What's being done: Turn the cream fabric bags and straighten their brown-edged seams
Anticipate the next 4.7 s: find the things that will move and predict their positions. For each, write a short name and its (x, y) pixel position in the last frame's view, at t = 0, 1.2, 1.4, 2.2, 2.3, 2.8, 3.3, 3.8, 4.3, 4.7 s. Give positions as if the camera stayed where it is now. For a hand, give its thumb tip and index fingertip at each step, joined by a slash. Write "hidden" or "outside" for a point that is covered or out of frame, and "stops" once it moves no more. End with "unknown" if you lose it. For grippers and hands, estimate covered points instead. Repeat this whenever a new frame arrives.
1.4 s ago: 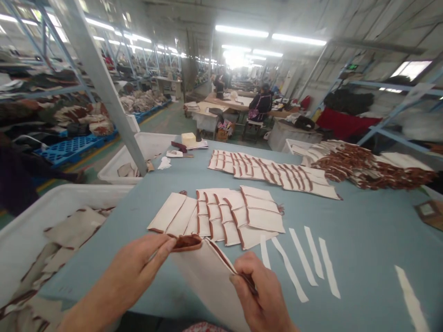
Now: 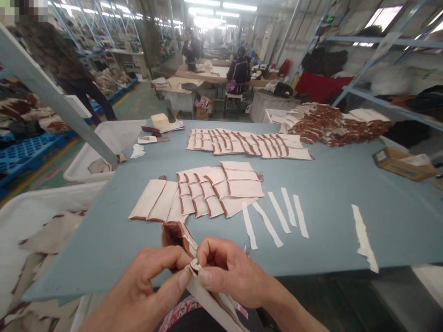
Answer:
cream fabric bag with brown lining: (194, 277) (173, 275) (170, 277) (193, 260) (207, 260) (204, 252) (202, 245) (190, 252) (189, 276) (187, 279)
white fabric strip: (249, 227) (249, 227) (249, 227) (249, 227) (249, 227) (246, 216) (241, 216) (210, 255) (207, 272) (198, 257)
left hand: (194, 269)/(185, 294) (175, 244)/(178, 270) (167, 254)/(168, 283) unknown
right hand: (192, 283)/(204, 271) (175, 269)/(190, 278) (174, 271)/(192, 282) (194, 272)/(207, 269) (210, 246)/(218, 253) (243, 209)/(246, 208) (247, 207)/(243, 219) (199, 233)/(208, 252) (192, 248)/(195, 248) (204, 257)/(194, 250)

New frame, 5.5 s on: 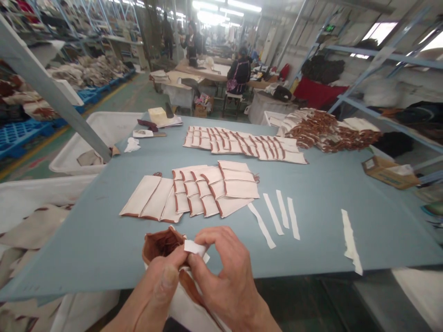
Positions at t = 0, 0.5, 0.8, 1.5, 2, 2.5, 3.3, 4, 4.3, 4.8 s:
cream fabric bag with brown lining: (180, 290) (189, 280) (182, 276) (180, 255) (183, 245) (182, 249) (182, 244) (169, 234) (174, 233) (162, 239)
white fabric strip: (196, 249) (204, 228) (200, 238) (200, 232) (198, 223) (201, 226) (202, 229) (199, 229) (200, 230) (194, 225)
left hand: (192, 237)/(197, 236) (194, 253)/(186, 253) (190, 255)/(180, 266) (183, 229)/(171, 261) (182, 222)/(170, 254) (178, 226)/(168, 259) (187, 235)/(185, 240) (177, 244)/(180, 253) (179, 241)/(181, 250) (177, 245)/(181, 256)
right hand: (197, 249)/(195, 253) (204, 222)/(198, 236) (202, 234)/(198, 252) (202, 237)/(200, 254) (196, 223)/(195, 241) (195, 222)/(191, 239) (194, 223)/(192, 238) (190, 232)/(191, 249) (189, 233)/(193, 247) (188, 238)/(195, 249)

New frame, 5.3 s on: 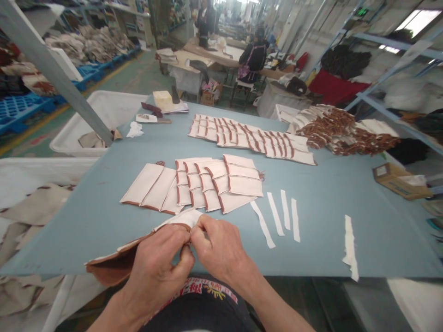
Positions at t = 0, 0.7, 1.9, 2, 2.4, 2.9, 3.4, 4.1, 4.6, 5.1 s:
cream fabric bag with brown lining: (152, 244) (196, 249) (188, 276) (189, 275) (201, 276) (198, 282) (199, 280) (215, 283) (211, 289) (208, 292)
white fabric strip: (188, 221) (198, 279) (193, 320) (192, 321) outside (203, 328) (197, 324) (206, 321) (205, 325) (209, 331)
left hand: (184, 240)/(191, 254) (178, 239)/(167, 249) (181, 265)/(192, 277) (179, 264)/(195, 275) unknown
right hand: (196, 230)/(199, 241) (230, 326)/(241, 320) (194, 280)/(210, 279) (198, 275)/(212, 278) (203, 299)/(211, 285) (214, 290)/(214, 291) (213, 280)/(221, 284) (216, 263)/(242, 280) (222, 273)/(229, 280) (214, 281)/(223, 298)

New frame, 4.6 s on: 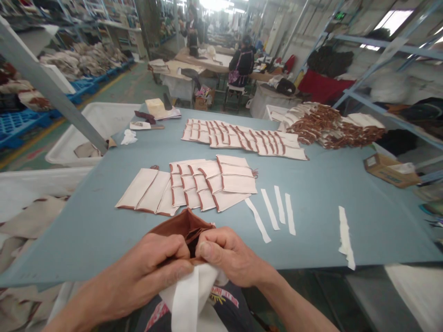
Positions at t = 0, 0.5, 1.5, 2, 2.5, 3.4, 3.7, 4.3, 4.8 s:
cream fabric bag with brown lining: (192, 272) (189, 274) (200, 266) (179, 273) (178, 284) (177, 298) (177, 296) (170, 301) (168, 295)
white fabric strip: (186, 302) (189, 307) (193, 309) (163, 303) (132, 298) hidden hidden hidden hidden
left hand: (188, 263)/(166, 281) (186, 256)/(170, 279) (197, 276)/(169, 289) unknown
right hand: (195, 250)/(211, 264) (193, 262)/(202, 278) (197, 272)/(205, 284) outside (205, 275)/(216, 259) (180, 273)/(207, 258) (192, 255)/(206, 258) (189, 251)/(200, 259) (186, 246)/(194, 254)

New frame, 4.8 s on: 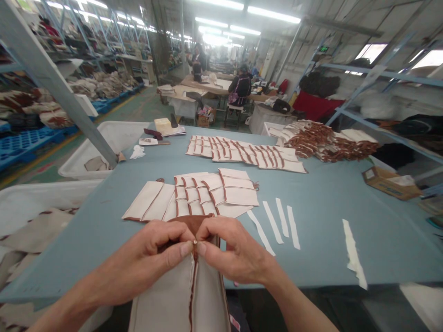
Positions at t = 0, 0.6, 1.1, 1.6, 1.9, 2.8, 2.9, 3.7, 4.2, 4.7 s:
cream fabric bag with brown lining: (183, 290) (198, 286) (201, 283) (200, 288) (194, 286) (192, 279) (192, 278) (191, 272) (190, 272) (189, 275)
left hand: (194, 244)/(181, 265) (196, 248)/(191, 271) (195, 223)/(191, 252) (200, 246)/(192, 261) (199, 242)/(189, 260) (188, 240)/(178, 258) (185, 238)/(179, 256) (187, 230)/(188, 245) (179, 232)/(186, 248) (174, 244)/(170, 264)
right hand: (198, 247)/(204, 256) (211, 247)/(217, 260) (209, 239)/(216, 256) (209, 233)/(213, 251) (206, 246)/(202, 245) (204, 234)/(206, 247) (204, 231)/(205, 243) (199, 242)/(210, 239) (197, 236)/(203, 242) (200, 247)/(201, 248)

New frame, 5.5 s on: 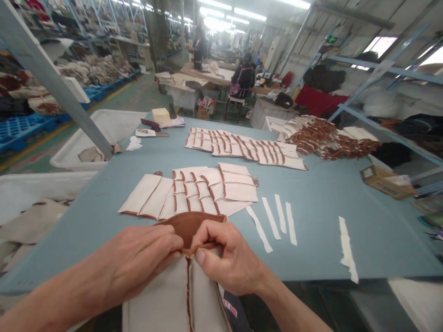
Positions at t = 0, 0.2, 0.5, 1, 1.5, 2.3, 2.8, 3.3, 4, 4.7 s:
cream fabric bag with brown lining: (180, 288) (181, 291) (187, 291) (194, 285) (189, 284) (192, 287) (197, 284) (187, 275) (200, 283) (208, 293)
left hand: (169, 245)/(172, 264) (171, 245)/(174, 268) (171, 249)/(176, 272) (175, 257)/(180, 270) (191, 247)/(174, 264) (179, 234)/(178, 268) (181, 245)/(157, 272) (151, 229)/(132, 254) (187, 239)/(190, 247) (191, 248)/(186, 273)
right hand: (202, 261)/(200, 261) (200, 262)/(197, 263) (206, 259)/(201, 266) (211, 256)/(204, 264) (199, 254)/(199, 262) (197, 257)/(206, 257) (211, 243)/(217, 247) (211, 251)/(220, 244) (198, 246)/(207, 252) (202, 257)/(212, 259)

